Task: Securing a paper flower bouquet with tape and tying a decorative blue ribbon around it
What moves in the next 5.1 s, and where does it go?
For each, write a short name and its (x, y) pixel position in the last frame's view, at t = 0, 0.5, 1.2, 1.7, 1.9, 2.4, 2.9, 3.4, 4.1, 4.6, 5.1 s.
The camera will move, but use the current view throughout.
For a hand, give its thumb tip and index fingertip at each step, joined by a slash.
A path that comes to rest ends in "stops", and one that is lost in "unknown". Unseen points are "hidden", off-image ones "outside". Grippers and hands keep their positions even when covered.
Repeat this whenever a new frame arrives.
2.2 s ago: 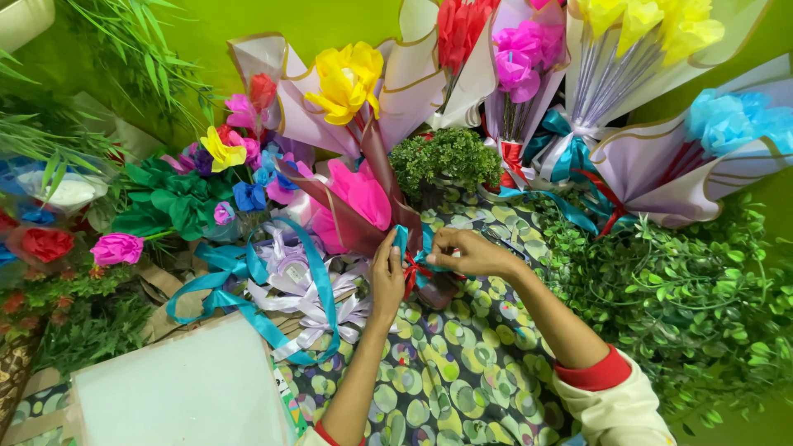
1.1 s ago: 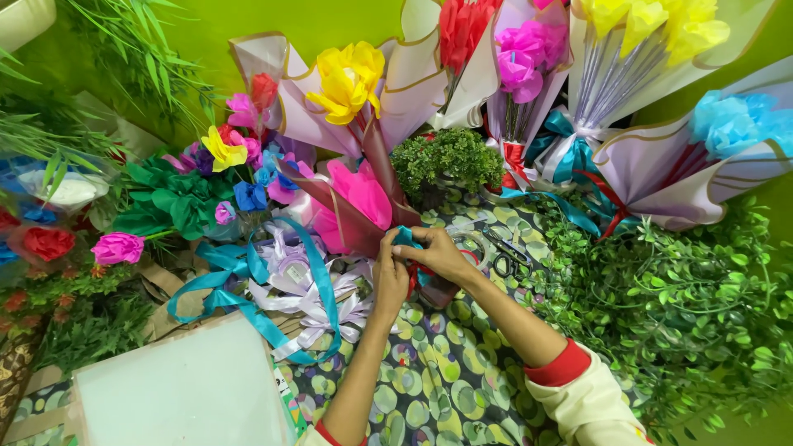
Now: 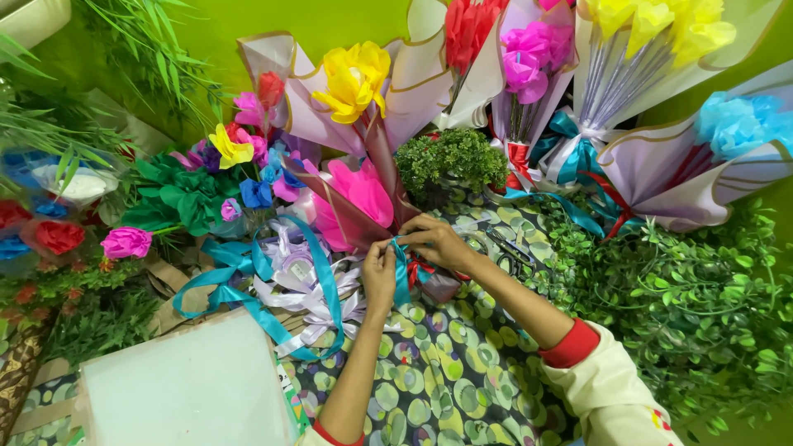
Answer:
pink paper flower bouquet in maroon wrap: (369, 217) (369, 217) (374, 224) (402, 187) (386, 152) (370, 125) (419, 136) (407, 138) (407, 144) (385, 155) (408, 139)
blue satin ribbon bow: (404, 264) (409, 256) (415, 267) (413, 277) (401, 233) (395, 203) (423, 212) (426, 221) (435, 227) (430, 234) (435, 221)
left hand: (392, 249)/(397, 240) (387, 270)/(388, 271) (388, 286)/(363, 271) (433, 302)/(405, 273) (410, 257)/(375, 224) (405, 224)/(375, 203) (427, 242)/(394, 208) (394, 237)/(368, 210) (421, 265)/(399, 222) (376, 237)/(379, 238) (398, 245)/(398, 244)
right hand: (403, 245)/(395, 242) (425, 238)/(425, 232) (448, 245)/(454, 227) (420, 302)/(435, 226) (432, 244)/(444, 229) (439, 232)/(453, 194) (447, 215)/(456, 193) (451, 240)/(458, 198) (447, 241)/(453, 192) (442, 244)/(451, 188) (448, 233)/(459, 184)

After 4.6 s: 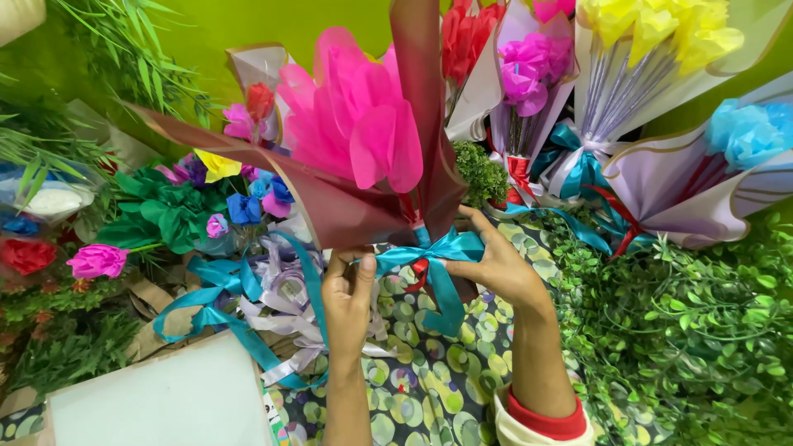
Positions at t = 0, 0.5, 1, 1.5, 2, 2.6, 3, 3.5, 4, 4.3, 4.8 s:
pink paper flower bouquet in maroon wrap: (378, 167) (403, 151) (359, 187) (361, 181) (382, 188) (360, 187) (367, 177) (365, 180) (362, 173) (341, 177) (375, 175)
blue satin ribbon bow: (428, 253) (432, 238) (417, 261) (411, 261) (424, 264) (412, 253) (415, 244) (417, 247) (418, 243) (402, 244) (420, 256)
left hand: (369, 256)/(372, 257) (392, 264)/(393, 263) (404, 269)/(395, 255) (403, 267)/(403, 281) (427, 271)/(423, 260) (393, 258)/(397, 246) (377, 276)/(343, 260) (411, 270)/(414, 255) (425, 272)/(382, 243) (406, 268)/(369, 238) (416, 286)/(379, 252)
right hand: (441, 264)/(450, 202) (447, 252)/(459, 198) (429, 273)/(433, 211) (427, 279)/(430, 225) (430, 247)/(435, 245) (431, 268)/(431, 237) (432, 247)/(435, 218) (430, 261)/(433, 218) (434, 251)/(431, 216) (431, 273)/(440, 244) (442, 255)/(446, 231)

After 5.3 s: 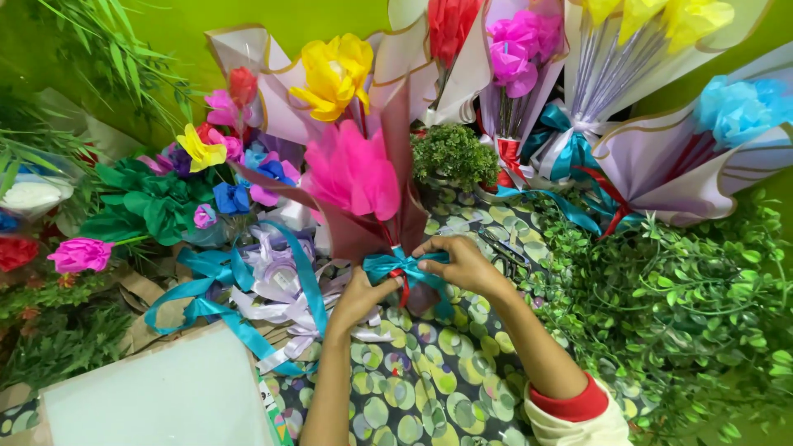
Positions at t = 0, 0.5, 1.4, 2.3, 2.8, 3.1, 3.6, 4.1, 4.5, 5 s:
left hand: (416, 278)/(392, 263) (382, 264)/(353, 254) (387, 269)/(383, 271) (388, 268)/(384, 267) (389, 268)/(385, 269) (390, 267)/(384, 268) (392, 268)/(386, 271) (393, 268)/(386, 273) (392, 267)/(383, 269) (405, 281)/(394, 277)
right hand: (417, 264)/(415, 256) (414, 261)/(412, 258) (404, 245)/(404, 239) (430, 278)/(434, 291) (412, 279)/(412, 260) (425, 299)/(431, 297) (404, 278)/(413, 280) (426, 285)/(427, 281) (461, 305)/(463, 303) (510, 250)/(512, 240)

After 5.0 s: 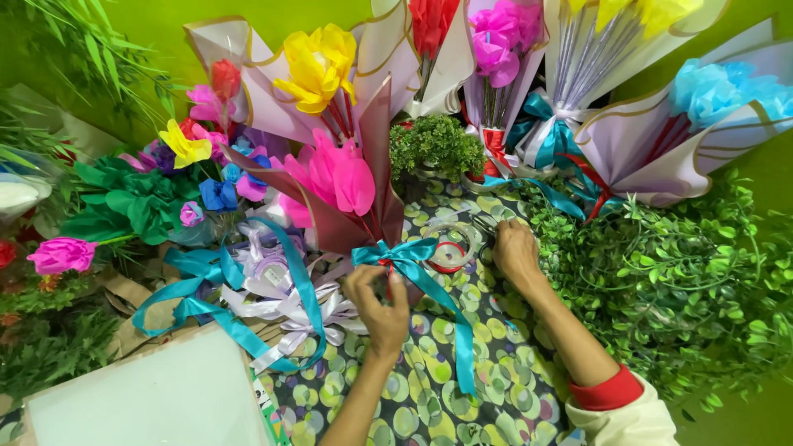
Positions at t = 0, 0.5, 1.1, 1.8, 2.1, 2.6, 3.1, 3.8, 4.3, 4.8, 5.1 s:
small black thread snips: (488, 229) (472, 261) (456, 289) (447, 298) (446, 299) (443, 304) (439, 295) (433, 287) (442, 265) (462, 243) (455, 258)
left hand: (395, 274)/(384, 270) (453, 308)/(438, 304) (446, 305)/(452, 310) (452, 304)/(454, 318) (452, 305)/(452, 318) (456, 308)/(449, 329) (443, 304)/(443, 305) (436, 291)/(437, 288) (429, 293)/(435, 287) (333, 291)/(311, 250) (310, 269)/(284, 251)
right hand: (497, 240)/(499, 231) (459, 271)/(462, 277) (456, 294)/(482, 297) (447, 302)/(476, 299) (446, 303)/(476, 300) (444, 306)/(473, 300) (443, 298)/(474, 293) (434, 289)/(458, 298) (439, 266)/(454, 284) (447, 251)/(443, 265) (449, 240)/(433, 271)

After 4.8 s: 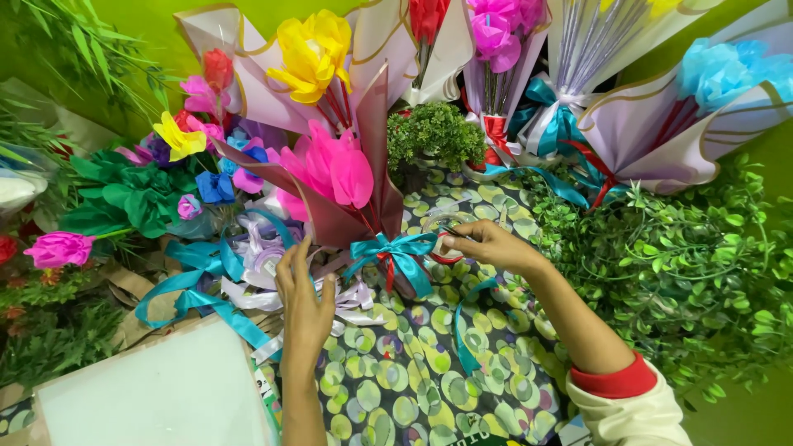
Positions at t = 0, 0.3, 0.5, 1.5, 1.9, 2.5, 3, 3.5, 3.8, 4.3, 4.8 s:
small black thread snips: (456, 233) (447, 246) (445, 249) (419, 264) (409, 266) (411, 257) (442, 248) (439, 276) (449, 260) (425, 218) (429, 213)
left hand: (331, 282)/(308, 241) (306, 261)/(280, 243) (317, 262)/(324, 269) (401, 265)/(400, 263) (380, 260)/(380, 266) (362, 272)/(368, 257) (368, 285)/(364, 299) (405, 285)/(417, 281) (413, 274)/(433, 260) (392, 242)/(402, 238) (398, 241)/(404, 233)
right hand: (445, 242)/(441, 256) (446, 230)/(430, 262) (441, 229)/(430, 270) (421, 255)/(424, 294) (417, 257)/(425, 296) (417, 249)/(423, 285) (412, 255)/(427, 267) (430, 299)/(443, 291) (429, 286)/(433, 275) (403, 237)/(400, 223) (398, 232)/(401, 233)

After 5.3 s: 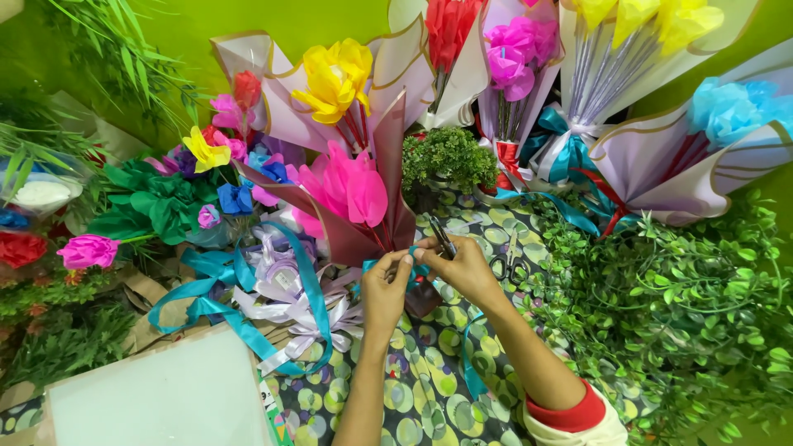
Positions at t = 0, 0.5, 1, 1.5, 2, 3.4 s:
small black thread snips: (442, 237) (442, 236) (433, 261) (432, 260) hidden (469, 250)
left hand: (410, 259)/(414, 251) (412, 259)/(414, 252) (401, 258)/(406, 255) (411, 258)/(414, 255) (408, 260)/(410, 259) (363, 276)/(363, 295)
right hand: (415, 255)/(416, 247) (412, 249)/(414, 246) (411, 260)/(420, 274) (409, 257)/(422, 272) (409, 254)/(422, 273) (449, 258)/(456, 249)

